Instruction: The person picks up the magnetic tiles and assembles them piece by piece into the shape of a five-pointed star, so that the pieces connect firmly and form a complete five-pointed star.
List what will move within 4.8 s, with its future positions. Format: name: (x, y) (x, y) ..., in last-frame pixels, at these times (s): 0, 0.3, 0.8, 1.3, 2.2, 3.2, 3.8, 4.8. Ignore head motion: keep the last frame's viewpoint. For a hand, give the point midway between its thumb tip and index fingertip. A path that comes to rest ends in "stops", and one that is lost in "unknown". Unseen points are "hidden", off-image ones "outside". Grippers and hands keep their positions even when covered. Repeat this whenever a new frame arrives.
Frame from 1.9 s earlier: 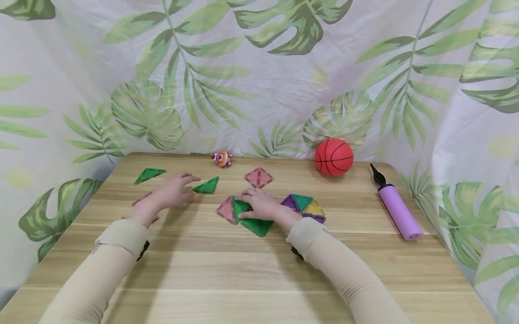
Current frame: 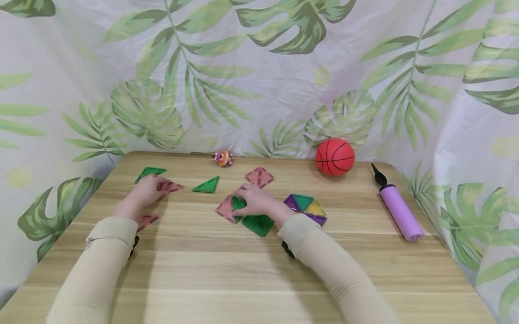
pink triangular magnetic tile: (169, 187) (171, 186) (179, 182) (189, 179) (200, 181) stops
green triangular magnetic tile: (149, 172) (149, 172) (149, 172) (149, 172) (149, 172) (157, 177) (157, 184) (172, 196)
left hand: (161, 186) (164, 185) (171, 181) (177, 179) (188, 178) (154, 180) (151, 183) (162, 193)
right hand: (223, 204) (211, 199) (206, 200) stops

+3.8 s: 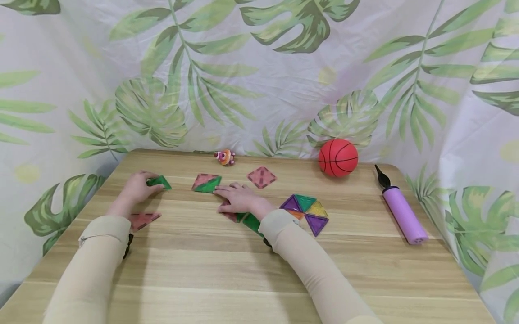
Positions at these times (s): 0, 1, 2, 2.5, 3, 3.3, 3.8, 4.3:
green triangular magnetic tile: (160, 182) (174, 194) (193, 209) stops
pink triangular magnetic tile: (143, 220) (143, 220) (143, 220) (143, 220) (156, 217) (161, 217) (162, 215) (170, 213)
left hand: (154, 181) (164, 191) (178, 201) (145, 205) (152, 211) (157, 209) (149, 213) (162, 207)

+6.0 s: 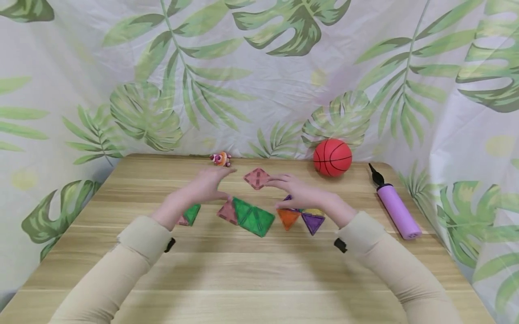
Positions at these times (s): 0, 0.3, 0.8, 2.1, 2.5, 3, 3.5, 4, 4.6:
left hand: (225, 184) (256, 189) (279, 200) (277, 205) (277, 205) (278, 207) stops
right hand: (260, 195) (289, 192) (304, 200) (307, 200) (306, 200) (306, 203) (306, 204) (302, 205) (301, 207)

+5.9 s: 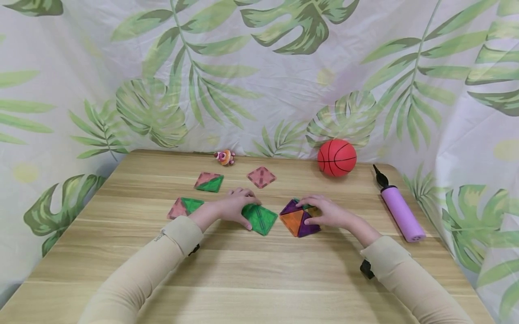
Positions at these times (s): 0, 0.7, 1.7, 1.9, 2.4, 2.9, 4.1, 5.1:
green two-tile magnetic diamond: (261, 220) (256, 220) (254, 228) (255, 229) (258, 229) (258, 228) (273, 199) (307, 195)
pink and green two-tile magnetic diamond: hidden (238, 210) (231, 208) (232, 208) (227, 203) stops
left hand: (248, 215) (240, 214) (229, 207) (231, 210) (242, 222) (243, 222) (259, 186) (289, 185)
right hand: (290, 213) (271, 218) (252, 239) (252, 237) (255, 227) (255, 228) (270, 189) (305, 190)

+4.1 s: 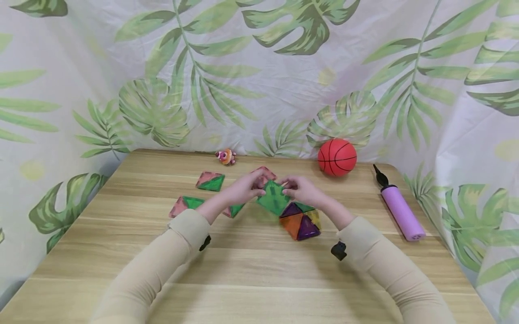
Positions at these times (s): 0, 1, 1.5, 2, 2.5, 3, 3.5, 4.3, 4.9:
multicolored five-tile magnetic pentagon: (300, 221) (300, 221) (300, 221) (300, 221) (298, 221) (294, 224) (288, 228) (280, 230) (280, 231)
green two-tile magnetic diamond: (274, 198) (308, 194) (306, 197) (304, 199) (304, 199) (306, 206) (305, 215) (300, 222) (301, 222)
pink and green two-tile magnetic diamond: (232, 210) (232, 210) (232, 210) (232, 210) (232, 210) (232, 210) (230, 202) (231, 203) (238, 196)
left hand: (260, 185) (290, 184) (290, 190) (283, 193) (250, 181) (222, 190) (221, 200) (223, 191) (236, 181)
right hand: (271, 188) (306, 190) (304, 195) (301, 194) (296, 189) (300, 198) (301, 206) (297, 207) (284, 194)

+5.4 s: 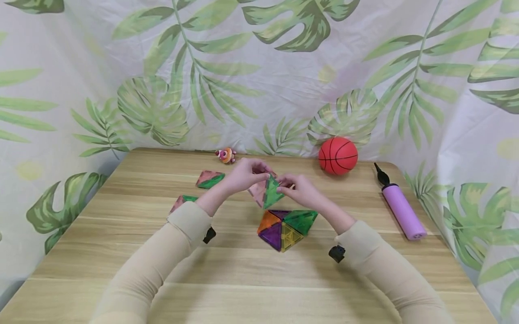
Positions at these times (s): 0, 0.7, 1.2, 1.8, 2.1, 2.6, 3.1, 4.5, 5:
green triangular magnetic tile: (190, 198) (190, 198) (190, 198) (190, 198) (190, 198) (190, 198) (190, 198) (197, 210) (207, 212)
pink triangular magnetic tile: (178, 204) (178, 204) (178, 204) (178, 204) (178, 204) (178, 204) (178, 204) (186, 214) (192, 214)
green two-tile magnetic diamond: (302, 221) (302, 221) (302, 221) (302, 221) (302, 221) (302, 221) (300, 222) (302, 232) (300, 234)
pink and green two-tile magnetic diamond: (267, 192) (281, 196) (281, 201) (280, 205) (280, 205) (280, 205) (279, 205) (294, 211) (293, 212)
left hand: (260, 173) (266, 185) (267, 189) (261, 188) (247, 182) (214, 183) (181, 195) (181, 202) (186, 193)
right hand: (267, 186) (280, 191) (279, 198) (279, 192) (278, 195) (274, 211) (275, 220) (277, 215) (276, 216)

